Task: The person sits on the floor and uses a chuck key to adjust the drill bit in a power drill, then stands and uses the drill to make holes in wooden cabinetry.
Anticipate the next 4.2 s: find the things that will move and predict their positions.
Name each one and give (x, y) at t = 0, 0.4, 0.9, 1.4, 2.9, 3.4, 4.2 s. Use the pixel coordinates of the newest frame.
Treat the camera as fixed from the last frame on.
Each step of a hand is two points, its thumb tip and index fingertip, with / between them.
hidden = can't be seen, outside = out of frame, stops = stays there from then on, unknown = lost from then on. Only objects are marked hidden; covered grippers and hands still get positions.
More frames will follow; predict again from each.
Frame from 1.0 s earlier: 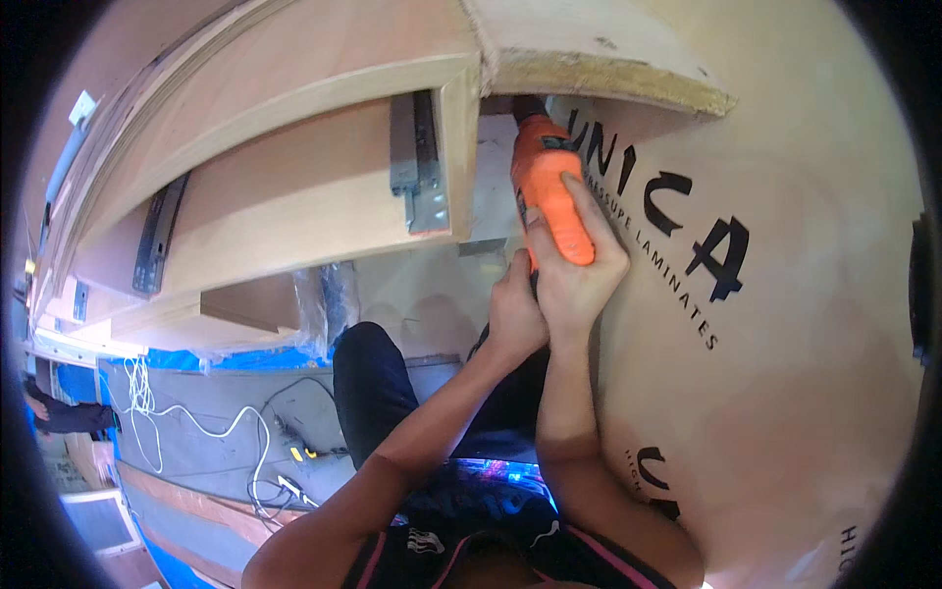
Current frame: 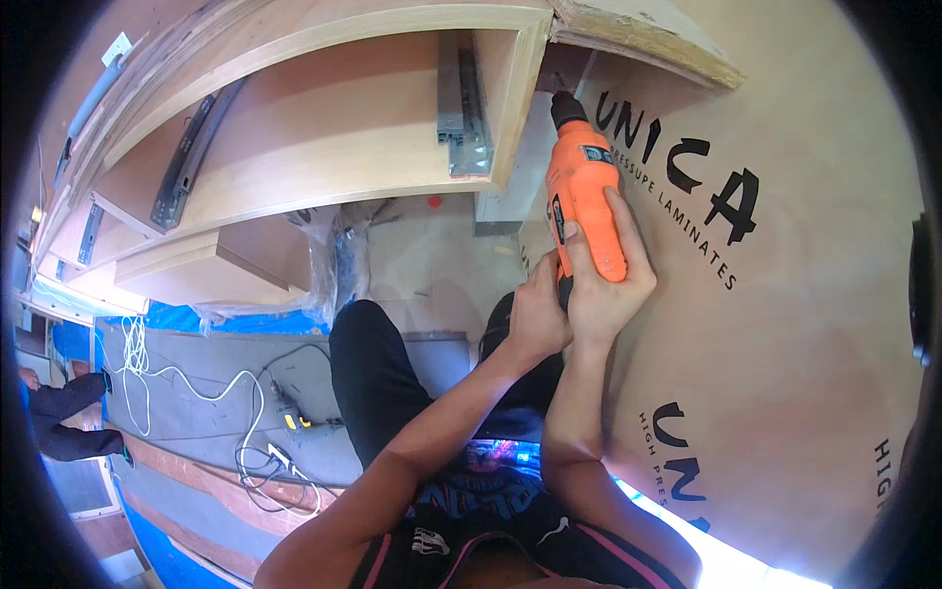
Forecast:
orange power drill: (583, 191) (573, 222) (517, 312) (517, 324) (466, 333) (418, 361) (422, 323)
left hand: (588, 294)/(563, 246) (562, 320)/(544, 269) (512, 298)/(511, 282) (543, 338)/(517, 300) (473, 341)/(466, 301) (406, 357)/(413, 322) (310, 408)/(294, 416)
right hand: (577, 226)/(611, 192) (570, 258)/(604, 230) (529, 338)/(552, 309) (536, 373)/(551, 324) (474, 396)/(509, 332) (444, 402)/(466, 331) (430, 323)/(431, 319)

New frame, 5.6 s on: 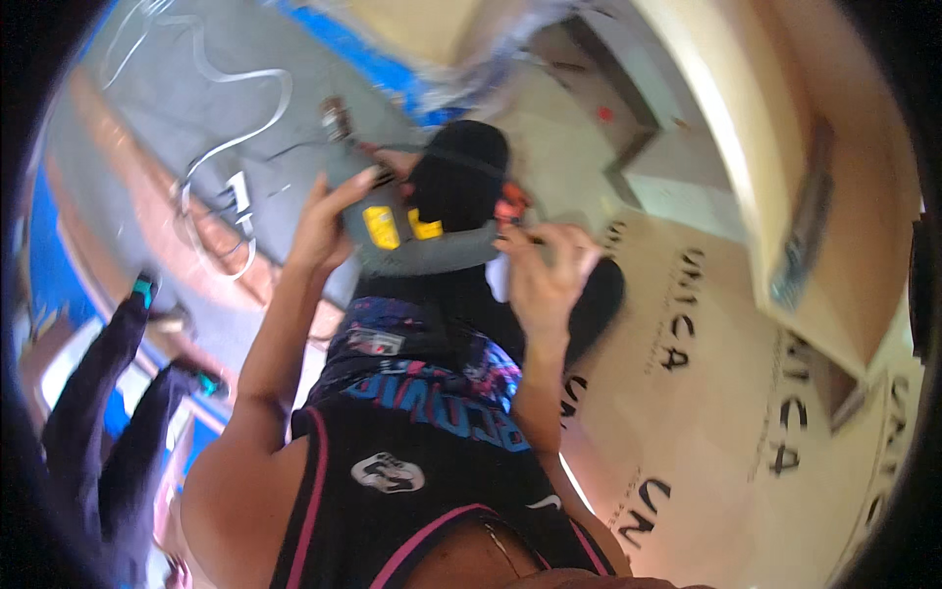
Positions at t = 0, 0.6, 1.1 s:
grey and yellow power drill: (383, 218) (483, 270) (578, 303)
left hand: (367, 172)/(379, 153) (492, 201)/(498, 196) (596, 220)/(573, 211)
right hand: (505, 248)/(515, 229) (574, 271)/(569, 274) (607, 335)/(599, 333)

